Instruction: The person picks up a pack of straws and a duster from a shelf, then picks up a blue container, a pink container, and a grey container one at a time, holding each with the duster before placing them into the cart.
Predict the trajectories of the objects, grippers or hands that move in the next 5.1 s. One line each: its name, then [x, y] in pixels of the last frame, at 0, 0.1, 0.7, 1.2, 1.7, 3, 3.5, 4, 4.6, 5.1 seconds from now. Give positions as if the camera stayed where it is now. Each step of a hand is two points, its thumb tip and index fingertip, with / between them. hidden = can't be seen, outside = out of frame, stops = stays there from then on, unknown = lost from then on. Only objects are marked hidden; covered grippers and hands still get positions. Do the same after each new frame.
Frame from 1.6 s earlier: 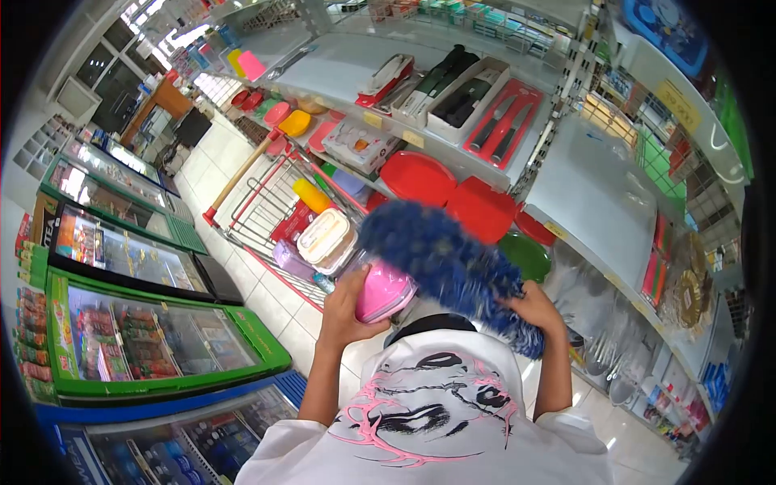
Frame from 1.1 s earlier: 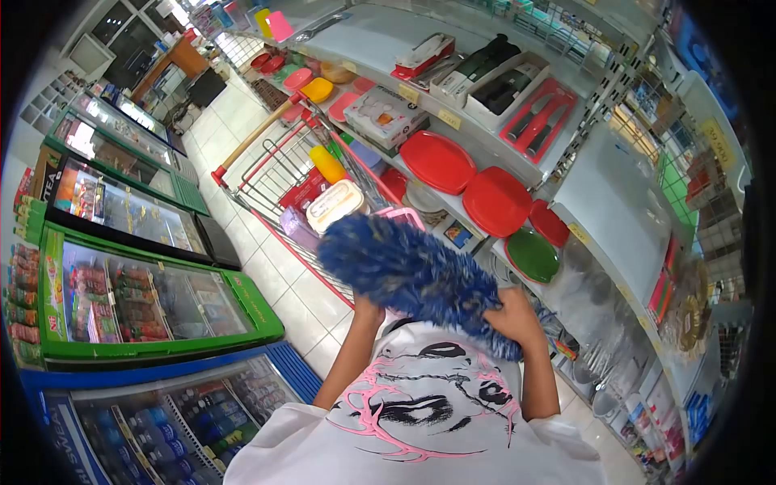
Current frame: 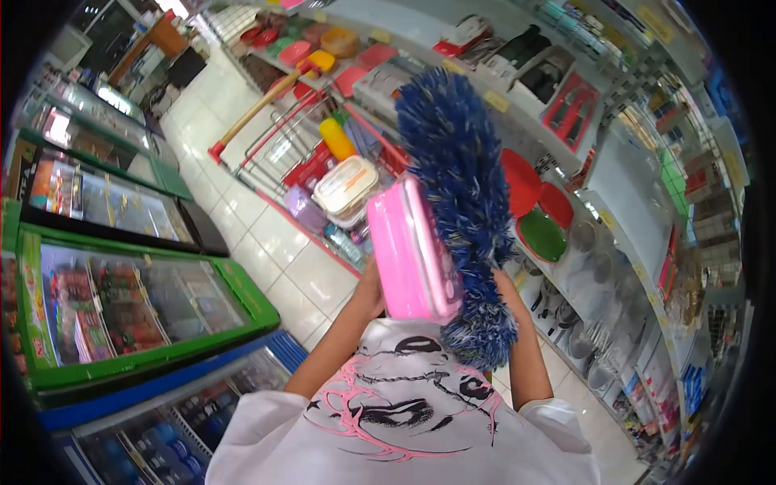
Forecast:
blue feather duster: [464, 206] [428, 218] [455, 217] [470, 213] [441, 213] [408, 236] [373, 236] [459, 258] [512, 248] [608, 206]
pink cartoon lunch box: [410, 252] [399, 255] [356, 264] [361, 266] [369, 284] [392, 296] [347, 284] [330, 259] [369, 271] [426, 278]
right hand: [486, 260]/[474, 256] [461, 266]/[459, 252] [480, 269]/[481, 253] [488, 272]/[495, 262] [490, 266]/[505, 259] [444, 290]/[436, 279] [429, 314]/[423, 294] [479, 318]/[486, 304] [531, 323]/[534, 316] [629, 249]/[634, 237]

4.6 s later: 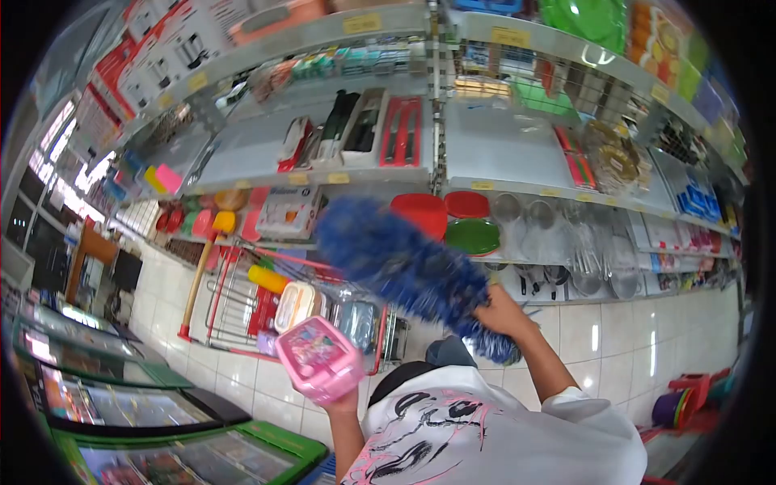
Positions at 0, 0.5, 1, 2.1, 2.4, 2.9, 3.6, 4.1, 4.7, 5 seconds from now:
blue feather duster: [415, 273] [460, 181] [496, 137] [495, 129] stops
pink cartoon lunch box: [320, 359] [365, 339] [411, 304] outside outside outside outside outside hidden hidden
left hand: [297, 368]/[311, 342] [349, 360]/[362, 334] [390, 315]/[397, 286] outside outside outside outside [388, 281]/[353, 268] [324, 362]/[318, 369] [326, 364]/[325, 367]
right hand: [469, 313]/[471, 306] [502, 191]/[504, 178] [520, 145]/[529, 137] [513, 20]/outside outside outside [449, 72]/outside [377, 264]/[359, 283] [354, 280]/[360, 270] [352, 278]/[360, 275]

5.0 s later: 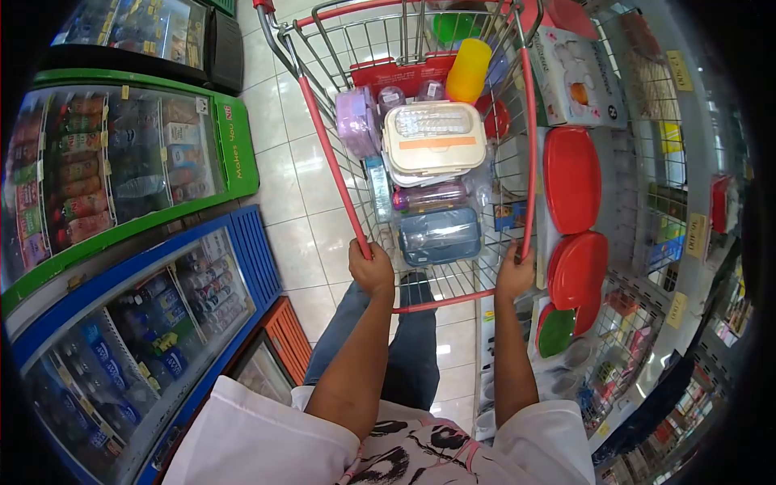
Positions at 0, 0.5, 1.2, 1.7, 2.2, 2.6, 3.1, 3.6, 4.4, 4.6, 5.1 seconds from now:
right hand: [515, 241]/[520, 246] [515, 240]/[519, 246] [515, 241]/[518, 249] [515, 240]/[518, 249] [515, 240]/[518, 248] [515, 240]/[518, 248] [516, 239]/[519, 248] [516, 239]/[518, 249] [516, 239]/[518, 248] [516, 239]/[519, 247] [476, 247]/[511, 224]

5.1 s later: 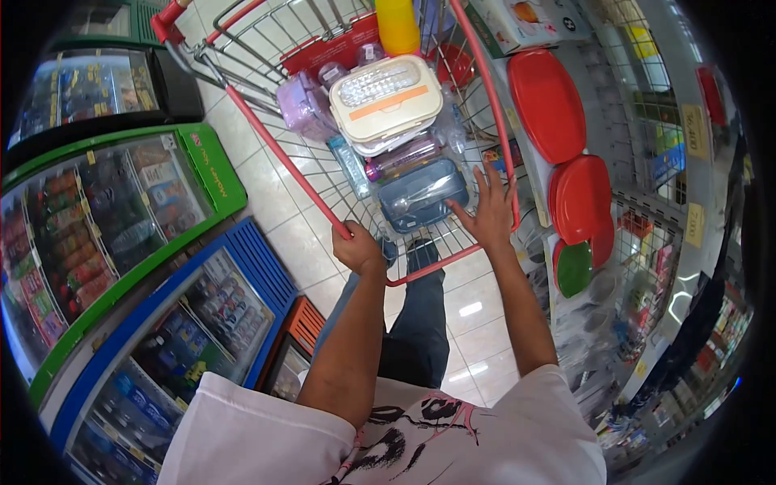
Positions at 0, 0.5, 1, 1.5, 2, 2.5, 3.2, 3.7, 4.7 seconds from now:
blue feather duster: [695, 333] [695, 333] [695, 333] [695, 333] [695, 333] [695, 333] [673, 342] [677, 331] [668, 356]
plastic-wrapped blue-grey lunch box: [423, 195] [421, 198] [412, 213] [553, 302] [521, 381] [542, 411] [558, 416] [560, 463] [559, 432]
left hand: [348, 224]/[352, 230] [346, 224]/[350, 231] [345, 223]/[350, 229] [362, 226]/[341, 223] [465, 395]/[471, 336] [481, 434]/[494, 383] [518, 451]/[537, 407] outside/[529, 454] [495, 477]/[526, 421]
right hand: [457, 199]/[487, 165] [433, 197]/[463, 169] [422, 216]/[467, 180] [593, 336]/[585, 302] [563, 387]/[576, 344] [587, 412]/[601, 375] [648, 415]/[662, 407] [656, 393]/[673, 388] [629, 422]/[637, 413]

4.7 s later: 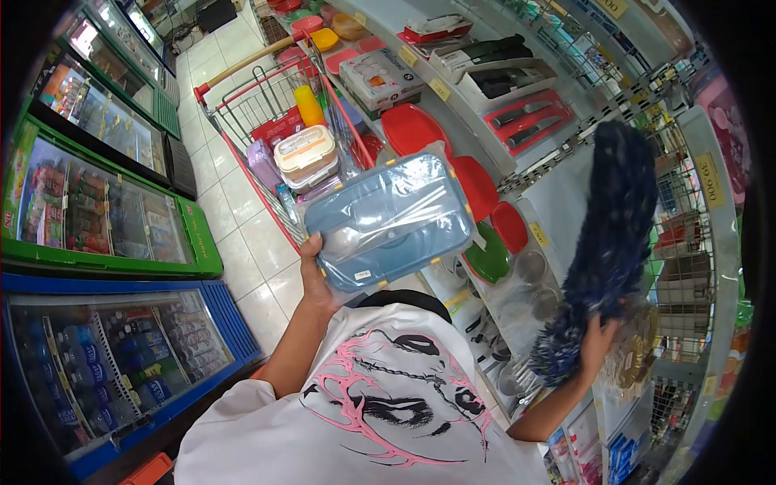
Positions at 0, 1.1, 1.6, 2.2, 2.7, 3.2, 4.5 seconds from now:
blue feather duster: [609, 249] [448, 232] [482, 226] [387, 250] [351, 261] [439, 197] [328, 247]
plastic-wrapped blue-grey lunch box: [388, 222] [366, 239] [378, 242] [367, 177] [330, 183] [293, 217] hidden
left hand: [315, 234]/[350, 217] [345, 249]/[342, 228] [351, 262]/[332, 234] [298, 226]/[317, 214] [261, 212]/[282, 205] [235, 216]/[268, 208] [249, 249]/[235, 207]
right hand: [593, 310]/[604, 304] [468, 299]/[482, 283] [485, 277]/[499, 262] [422, 315]/[432, 298] [380, 315]/[396, 296] [393, 243]/[406, 230] [342, 289]/[348, 274]

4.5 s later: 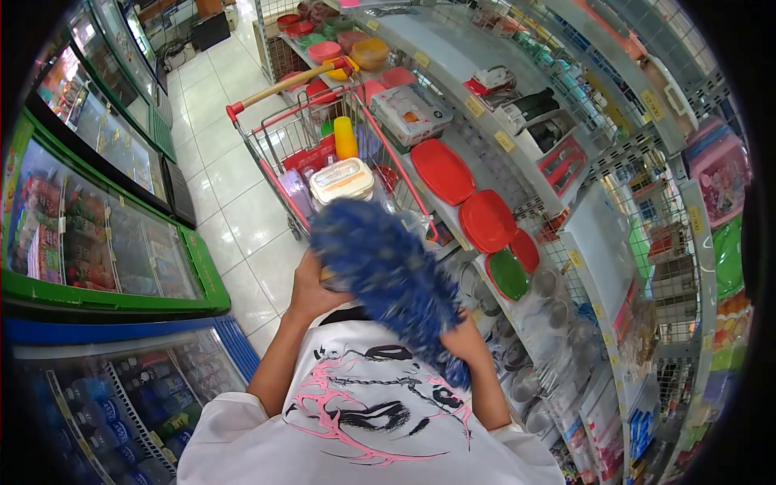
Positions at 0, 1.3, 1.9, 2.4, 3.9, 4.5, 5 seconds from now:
blue feather duster: [394, 281] [458, 259] [398, 278] [468, 243] [375, 285] [420, 258] [426, 263]
plastic-wrapped blue-grey lunch box: hidden [356, 247] [324, 256] [385, 264] [383, 228] [351, 269] [348, 258]
left hand: [355, 291]/[343, 248] [343, 269]/[314, 244] [327, 263]/[314, 248] [349, 274]/[337, 254] [304, 260]/[329, 250] [306, 264]/[331, 251] [293, 259]/[321, 247]
right hand: [440, 320]/[439, 306] [466, 299]/[469, 290] [433, 322]/[443, 302] [469, 270]/[467, 265] [427, 317]/[436, 302] [444, 289]/[449, 277] [447, 295]/[452, 283]

